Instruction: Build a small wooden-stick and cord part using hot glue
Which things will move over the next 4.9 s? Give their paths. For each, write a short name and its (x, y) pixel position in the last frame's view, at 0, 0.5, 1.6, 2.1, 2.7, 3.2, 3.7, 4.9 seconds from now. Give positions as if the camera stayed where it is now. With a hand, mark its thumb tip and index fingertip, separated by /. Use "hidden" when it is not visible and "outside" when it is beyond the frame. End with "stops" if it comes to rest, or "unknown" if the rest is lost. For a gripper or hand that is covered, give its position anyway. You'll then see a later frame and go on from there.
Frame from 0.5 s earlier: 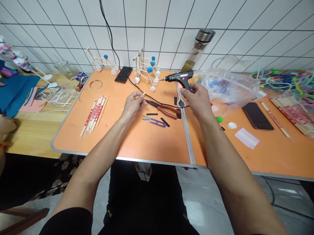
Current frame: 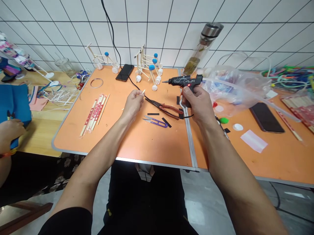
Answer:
black hot glue gun: (186, 82) (177, 87) (174, 89) stops
left hand: (143, 94)/(142, 95) (146, 93)/(148, 95) (148, 93)/(150, 95) stops
right hand: (183, 85)/(183, 94) (171, 93)/(173, 99) (168, 96)/(170, 98) (168, 96)/(169, 96) stops

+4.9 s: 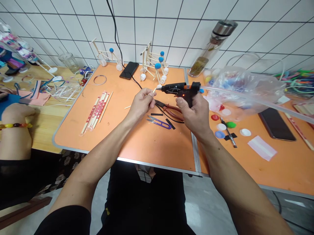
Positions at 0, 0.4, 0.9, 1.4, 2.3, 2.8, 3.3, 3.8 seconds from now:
black hot glue gun: (182, 89) (183, 89) (182, 90) (180, 90) (196, 83) (192, 93) (182, 95) (188, 95)
right hand: (177, 97)/(176, 95) (178, 97)/(176, 95) (177, 98)/(175, 95) (175, 97)/(174, 96) (189, 89)/(192, 88) (186, 94)/(190, 96) (186, 100)/(183, 94) (162, 113)/(161, 115)

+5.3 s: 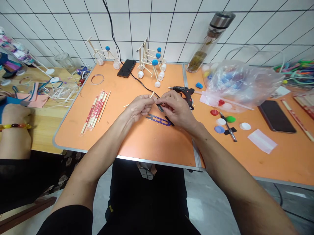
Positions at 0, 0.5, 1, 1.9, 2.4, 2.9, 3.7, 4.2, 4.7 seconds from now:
short wooden stick: (152, 95) (152, 95) (154, 96) (156, 94) (159, 95) (161, 95) stops
short flat black cord strip: (160, 108) (160, 102) (162, 101) (164, 98) stops
left hand: (158, 101)/(153, 103) (158, 101)/(155, 100) (166, 103)/(159, 101) (158, 97)/(156, 99) unknown
right hand: (164, 106)/(154, 104) (160, 102)/(163, 102) (156, 106)/(161, 104) (161, 97)/(165, 100) (166, 93)/(167, 99) (165, 93)/(167, 99) (164, 91)/(166, 99) stops

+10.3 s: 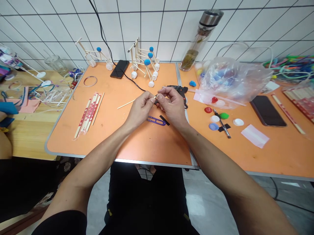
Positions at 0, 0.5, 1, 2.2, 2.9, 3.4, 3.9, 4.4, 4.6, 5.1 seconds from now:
left hand: (160, 95)/(152, 103) (156, 98)/(154, 104) (156, 101)/(154, 106) (156, 102)/(152, 103) (153, 99)/(153, 97) (155, 98)/(153, 99) (155, 99)/(153, 99) (156, 97)/(152, 98) (156, 98)/(152, 98) (159, 100)/(152, 101)
right hand: (156, 94)/(159, 93) (159, 97)/(159, 95) (157, 101)/(156, 101) (158, 101)/(157, 101) (151, 101)/(155, 98) (155, 98)/(157, 99) (155, 98)/(158, 100) (154, 98)/(158, 99) (154, 98)/(158, 99) (152, 98)/(158, 100)

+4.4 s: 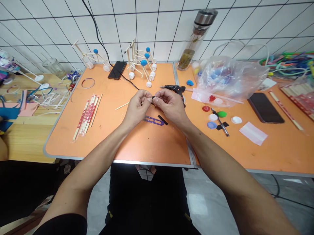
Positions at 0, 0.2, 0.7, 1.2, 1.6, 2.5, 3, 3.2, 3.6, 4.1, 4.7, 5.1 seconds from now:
left hand: (153, 97)/(149, 98) (153, 99)/(149, 99) (156, 100)/(149, 101) (155, 103)/(149, 102) (154, 102)/(149, 103) (153, 99)/(150, 101) (159, 96)/(150, 100) (159, 96)/(150, 101) (160, 99)/(151, 100) (159, 95)/(151, 100) stops

